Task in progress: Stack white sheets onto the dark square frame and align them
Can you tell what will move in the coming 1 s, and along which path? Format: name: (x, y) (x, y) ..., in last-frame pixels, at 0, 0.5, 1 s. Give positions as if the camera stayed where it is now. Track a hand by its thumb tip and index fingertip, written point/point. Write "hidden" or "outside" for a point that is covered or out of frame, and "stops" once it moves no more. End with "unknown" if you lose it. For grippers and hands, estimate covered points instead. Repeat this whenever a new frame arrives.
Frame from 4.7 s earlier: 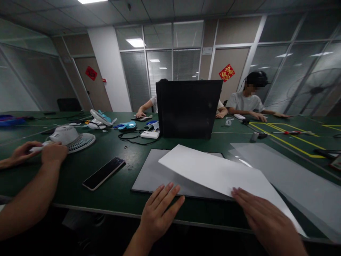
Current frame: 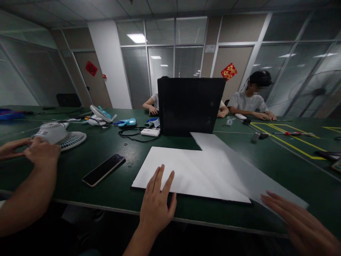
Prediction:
left hand: (170, 192)/(174, 173) (174, 195)/(178, 187) (174, 194)/(177, 186)

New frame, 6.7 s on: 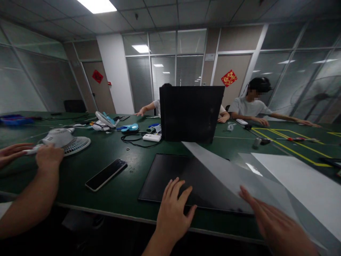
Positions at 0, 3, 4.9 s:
frosted matte sheet: (234, 178) (198, 183) (171, 181)
right hand: (263, 220)/(245, 195) (266, 218)/(248, 209) (278, 230)/(263, 211)

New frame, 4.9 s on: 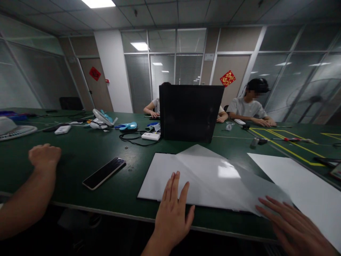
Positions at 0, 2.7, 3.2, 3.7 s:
opaque white sheet: (304, 187) hidden (194, 180) (194, 180)
glossy translucent sheet: (224, 178) (189, 181) stops

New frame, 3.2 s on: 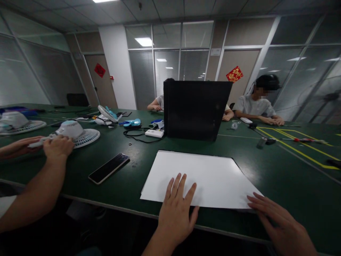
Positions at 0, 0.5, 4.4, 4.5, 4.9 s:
left hand: (197, 206)/(197, 185) (195, 202)/(191, 187) (182, 231)/(182, 240) (179, 231)/(183, 228) (177, 218)/(186, 197)

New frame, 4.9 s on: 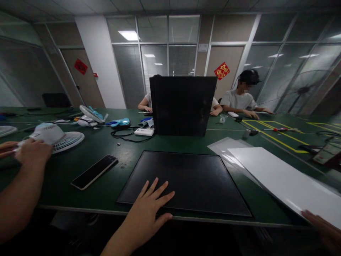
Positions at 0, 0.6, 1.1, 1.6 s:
opaque white sheet: hidden (207, 168) (182, 173) (182, 173)
left hand: (168, 213)/(176, 192) (166, 197)/(168, 177) (171, 201)/(174, 189) (171, 201)/(175, 189)

